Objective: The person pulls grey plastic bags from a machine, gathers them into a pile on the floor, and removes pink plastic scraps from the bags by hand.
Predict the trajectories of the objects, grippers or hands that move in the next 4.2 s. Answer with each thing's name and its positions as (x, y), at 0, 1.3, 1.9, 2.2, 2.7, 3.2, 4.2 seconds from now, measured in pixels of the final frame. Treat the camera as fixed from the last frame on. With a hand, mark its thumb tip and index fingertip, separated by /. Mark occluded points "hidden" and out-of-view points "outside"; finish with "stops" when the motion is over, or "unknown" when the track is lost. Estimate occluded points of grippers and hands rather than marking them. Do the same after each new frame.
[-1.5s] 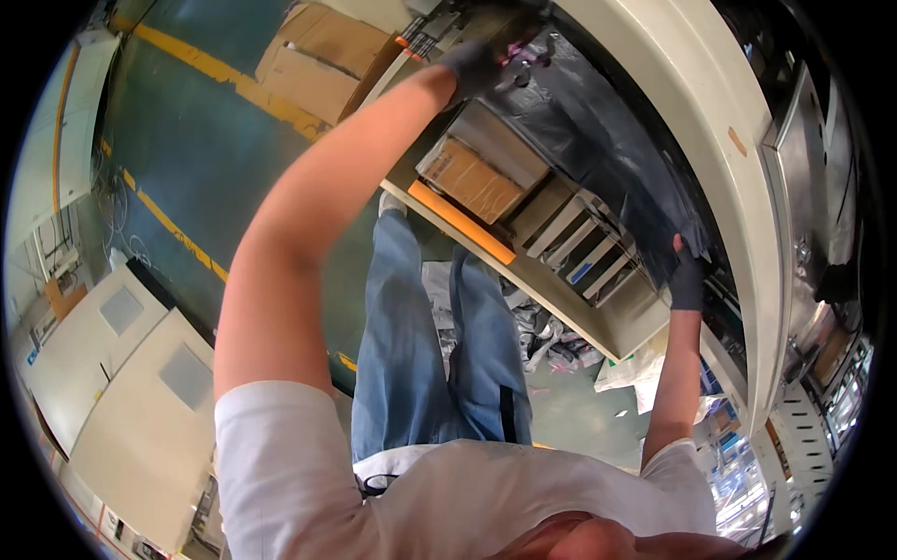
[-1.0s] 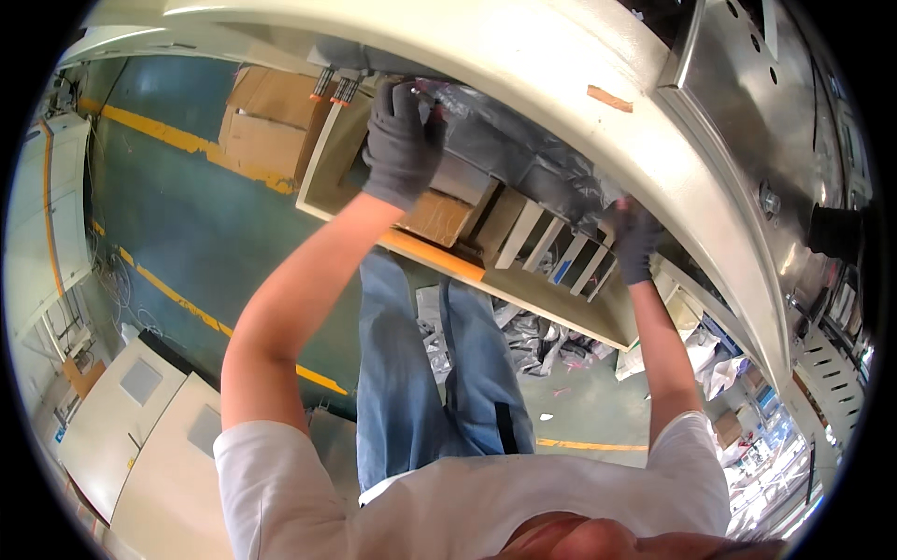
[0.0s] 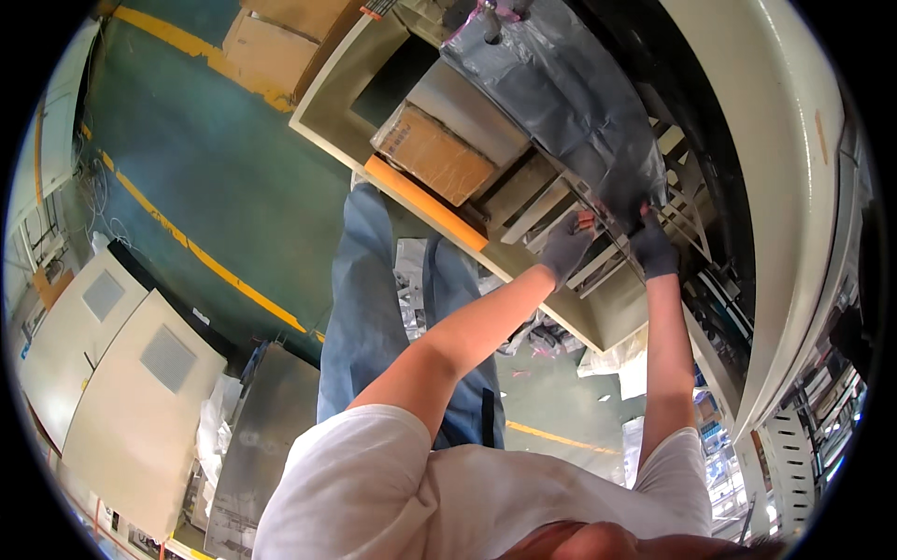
black scissors: hidden hidden hidden (770, 341) (809, 353) (518, 314) (442, 72)
bunch of pink plastic scraps: (484, 11) (484, 11) (484, 11) (484, 11) (484, 11) (484, 11) (476, 39)
stack of grey plastic bags: (563, 101) (571, 103) (565, 158) (568, 153) (570, 104) stops
left hand: (590, 232)/(593, 212) (531, 243)/(545, 235) (544, 128)/(564, 95) (551, 133)/(551, 93) (465, 254)/(478, 242) (525, 358)/(545, 348) (441, 92)/(438, 74)
right hand: (646, 202)/(630, 192) (661, 228)/(662, 226) (602, 199)/(600, 179) (636, 316)/(637, 310) (786, 355)/(790, 355) (512, 385)/(525, 359) (498, 64)/(514, 41)

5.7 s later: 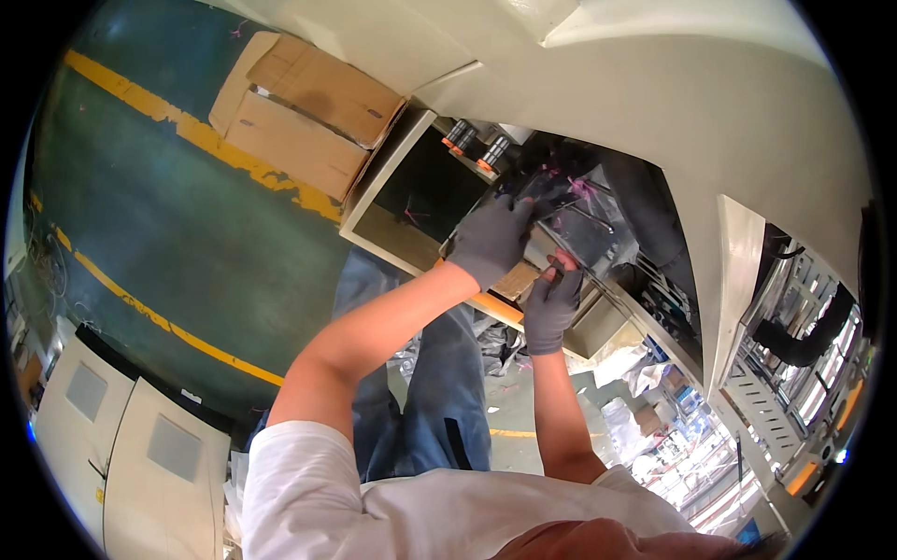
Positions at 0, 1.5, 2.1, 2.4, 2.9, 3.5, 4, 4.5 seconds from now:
black scissors: (537, 193) (554, 176) (487, 229) (509, 213) (524, 193) (548, 187) (486, 214) (505, 200)
bunch of pink plastic scraps: (579, 188) (579, 188) (556, 171) (499, 248) (517, 316) (511, 323) (554, 187) (426, 337)
left hand: (526, 226)/(526, 207) (550, 207)/(546, 218) (490, 249)/(487, 246) (514, 218)/(509, 202) (517, 207)/(509, 210) (539, 211)/(545, 231) (483, 237)/(495, 251) (499, 223)/(496, 229)
right hand: (553, 275)/(560, 256) (527, 283)/(529, 271) (575, 162)/(588, 145) (533, 226)/(536, 221) (534, 301)/(542, 300) (539, 299)/(548, 305) (569, 164)/(579, 156) (463, 319)/(465, 307)

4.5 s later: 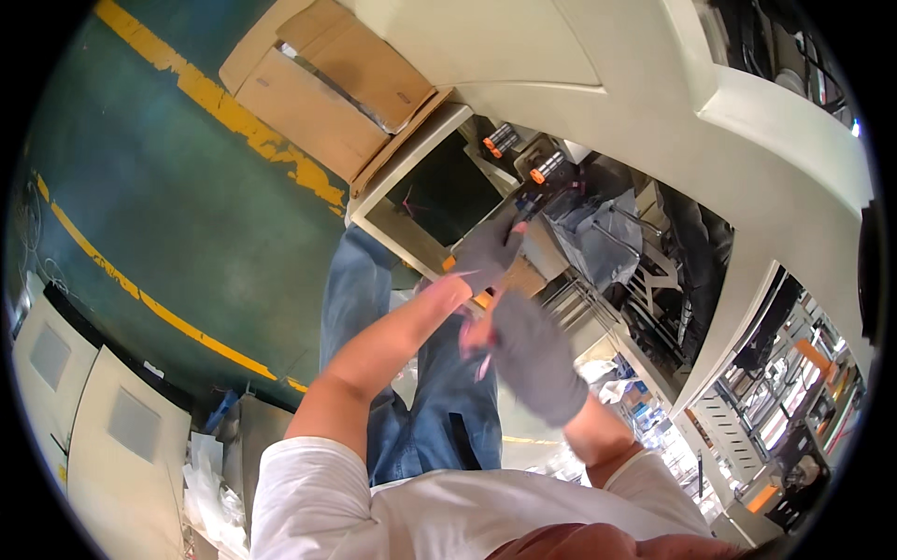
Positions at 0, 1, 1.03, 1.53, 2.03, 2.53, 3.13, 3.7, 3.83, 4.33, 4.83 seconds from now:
black scissors: (530, 209) (549, 200) (535, 197) (477, 234) (553, 203) (570, 191) (577, 189) (569, 203) (572, 198) (538, 219) (533, 225)
bunch of pink plastic scraps: (476, 340) (501, 343) (503, 344) (491, 350) (480, 355) (493, 347) (494, 344) (484, 341) (485, 339) (547, 320) (576, 228)
left hand: (520, 230)/(514, 235) (548, 208)/(544, 226) (542, 207)/(541, 226) (475, 256)/(479, 266) (539, 216)/(529, 208) (559, 206)/(544, 210) (565, 202)/(550, 204) (557, 216)/(544, 214) (560, 212)/(546, 212) (532, 239)/(534, 258) (524, 246)/(521, 252)
right hand: (497, 323)/(501, 311) (522, 334)/(533, 330) (525, 333)/(535, 329) (576, 180)/(584, 181) (505, 350)/(515, 349) (516, 345)/(526, 345) (516, 341)/(526, 342) (506, 338)/(517, 338) (509, 337)/(519, 337) (570, 301)/(571, 311) (588, 186)/(595, 188)

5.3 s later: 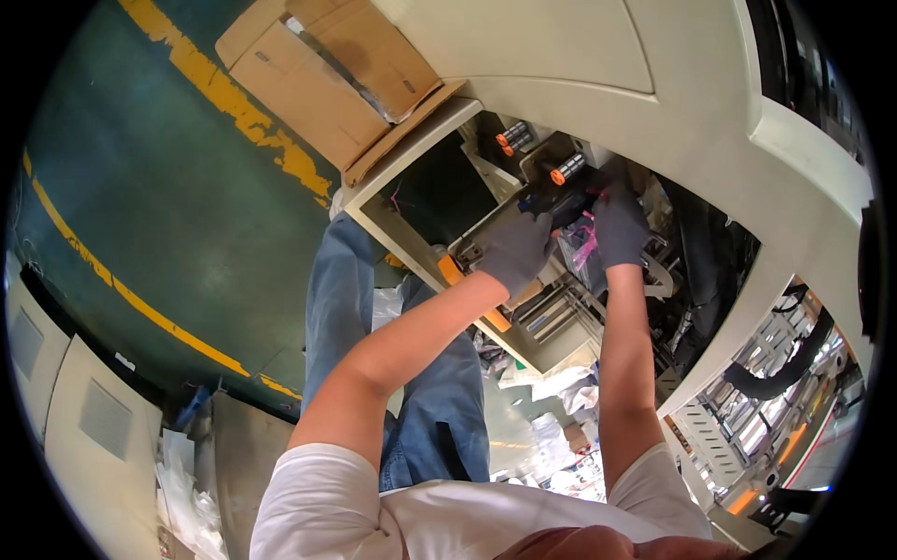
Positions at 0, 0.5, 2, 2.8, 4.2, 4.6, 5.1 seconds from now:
black scissors: (562, 211) (573, 210) (703, 389) stops
bunch of pink plastic scraps: (583, 241) (575, 251) (460, 433) (486, 430) (518, 456) (524, 464) (579, 469)
white woven sack with green print: hidden hidden (572, 386) (572, 386) (523, 413) (528, 426) (559, 445)
left hand: (557, 232)/(541, 229) (562, 227)/(556, 237) (699, 394)/(706, 387) (550, 416)/(545, 411) (556, 395)/(557, 392) (528, 436)/(541, 439) (590, 447)/(593, 452)
right hand: (604, 198)/(608, 191) (595, 198)/(598, 196) (464, 439)/(463, 438) (486, 433)/(487, 431) (516, 461)/(519, 462) (522, 470)/(524, 470) (574, 476)/(579, 477)

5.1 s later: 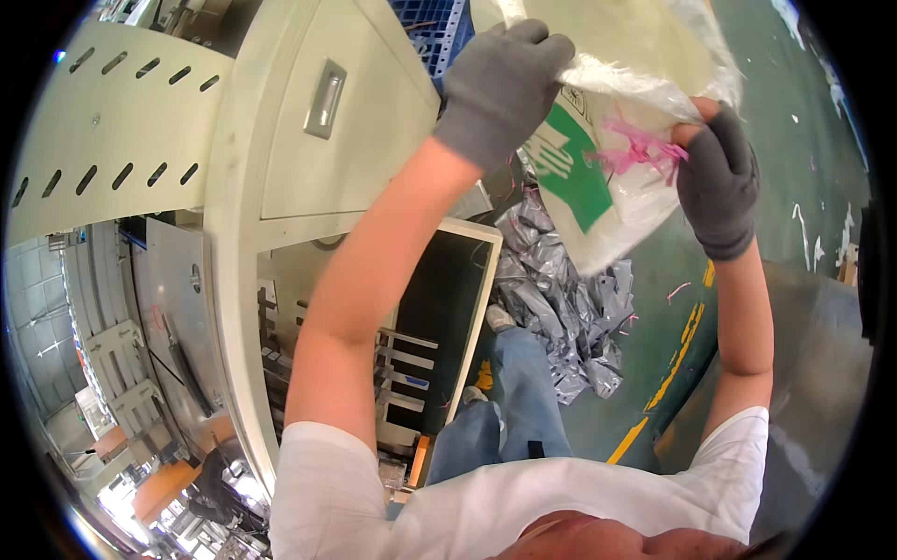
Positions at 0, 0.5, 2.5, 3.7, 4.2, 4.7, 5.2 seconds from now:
bunch of pink plastic scraps: (641, 148) (538, 181) hidden hidden hidden hidden hidden
white woven sack with green print: (617, 119) (492, 95) (621, 246) stops
crumpled grey plastic bags: hidden hidden hidden (582, 199) (608, 185) (643, 176) (633, 170)
left hand: (553, 87)/(558, 57) (458, 198)/(455, 187) (593, 508)/(591, 512) (629, 329)/(626, 329) (569, 331)/(570, 326) (648, 271)/(640, 266) (544, 346)/(543, 344)
right hand: (681, 143)/(678, 126) (530, 140)/(515, 134) (691, 459)/(693, 449) (594, 221)/(579, 205) (641, 189)/(626, 179) (658, 194)/(655, 171) (633, 161)/(625, 152)

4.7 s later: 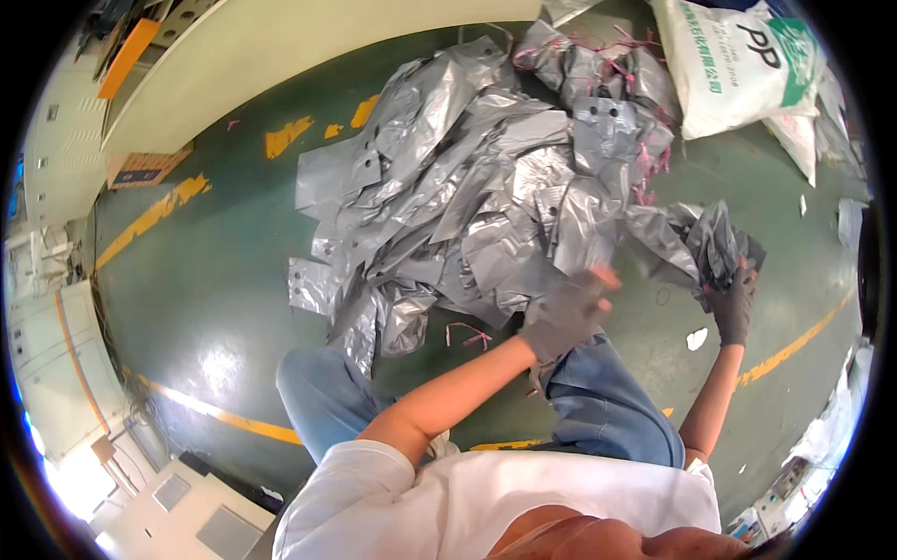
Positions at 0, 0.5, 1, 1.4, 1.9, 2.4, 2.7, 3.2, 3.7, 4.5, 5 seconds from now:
crumpled grey plastic bags: (708, 245) (692, 239) (734, 250) (773, 293) (725, 303) stops
flat grey plastic bag: hidden (656, 237) (656, 237) (656, 237) (685, 249) (706, 234) stops
grey plastic bag: hidden (385, 148) (456, 85) (482, 108) (506, 131) (252, 115) (244, 129) (359, 259) (273, 239) (469, 217) (273, 220)
grey plastic bag: hidden hidden hidden hidden hidden (568, 234) (629, 152) (611, 199) (611, 199) (611, 199) (615, 182)
left hand: (607, 307)/(613, 281) (363, 170)/(367, 173) (471, 112)/(472, 97) (736, 263)/(740, 236) (478, 133)/(459, 124) (188, 97)/(192, 98) (222, 162)/(222, 167) (350, 282)/(354, 282) (225, 228)/(243, 223) (331, 158)/(340, 137) (199, 209)/(231, 205)
right hand: (706, 275)/(733, 253) (711, 226)/(714, 211) (777, 235)/(782, 235) (777, 331)/(785, 336) (691, 232)/(697, 218) (610, 197)/(614, 194) (617, 219)/(605, 194) (526, 202)/(537, 200) (483, 168)/(486, 144) (563, 150)/(586, 126) (633, 164)/(641, 153)

